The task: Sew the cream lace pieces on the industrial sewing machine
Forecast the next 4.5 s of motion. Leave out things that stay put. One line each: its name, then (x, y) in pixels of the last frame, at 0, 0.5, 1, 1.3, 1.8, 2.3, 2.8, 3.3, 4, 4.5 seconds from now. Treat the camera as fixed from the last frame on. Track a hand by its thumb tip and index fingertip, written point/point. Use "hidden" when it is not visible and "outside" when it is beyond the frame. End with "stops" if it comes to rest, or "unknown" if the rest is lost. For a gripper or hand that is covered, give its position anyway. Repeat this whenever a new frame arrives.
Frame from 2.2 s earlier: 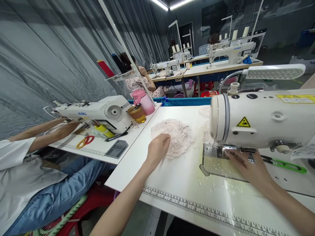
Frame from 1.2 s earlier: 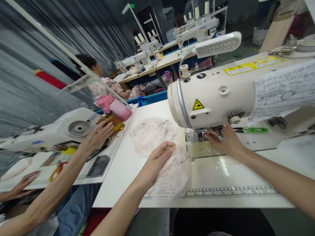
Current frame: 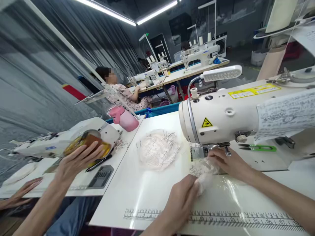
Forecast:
cream lace piece: (203, 173) (210, 184) (210, 181) (206, 178) (205, 176) (205, 177) (209, 163) (202, 163) (201, 161) (200, 159)
left hand: (197, 184)/(201, 192) (212, 189)/(215, 166) (211, 176)/(212, 159) (206, 174)/(209, 154) (206, 171)/(208, 153) (206, 170)/(208, 153) (206, 165)/(213, 149) unknown
right hand: (211, 157)/(211, 161) (215, 151)/(214, 152) (221, 150)/(213, 152) unknown

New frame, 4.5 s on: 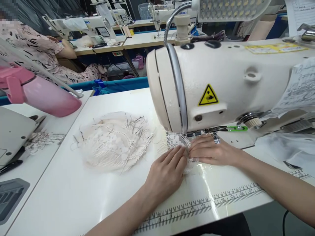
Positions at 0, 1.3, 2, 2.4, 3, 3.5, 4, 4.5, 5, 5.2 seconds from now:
cream lace piece: (179, 149) (176, 146) (175, 146) (178, 147) (176, 145) (175, 144) (173, 145) (172, 144) (173, 145) (176, 146)
left hand: (182, 164)/(188, 158) (173, 162)/(183, 154) (172, 157)/(180, 149) (181, 158)/(188, 144) (182, 155)/(188, 141) (178, 154)/(184, 147) (175, 155)/(184, 147) (176, 155)/(183, 144) (180, 156)/(185, 141) (182, 156)/(188, 141)
right hand: (196, 158)/(190, 158) (190, 157)/(186, 159) (192, 151)/(186, 151) (196, 147)/(191, 147) (194, 141)/(190, 144) (195, 144)/(187, 144) (189, 151)/(185, 152) (191, 149)/(186, 153) (195, 144)/(190, 146) (196, 142)/(192, 143)

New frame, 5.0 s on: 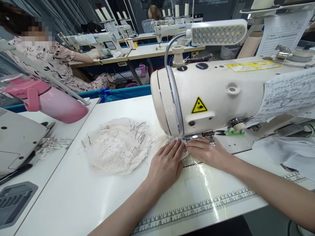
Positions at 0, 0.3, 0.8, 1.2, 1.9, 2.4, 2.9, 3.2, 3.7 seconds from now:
right hand: (194, 148)/(189, 149) (195, 145)/(191, 147) (199, 144)/(191, 146) (191, 151)/(185, 152) (192, 150)/(186, 153) (195, 145)/(189, 146) (191, 142)/(188, 143) (191, 148)/(187, 144) (187, 153)/(185, 143)

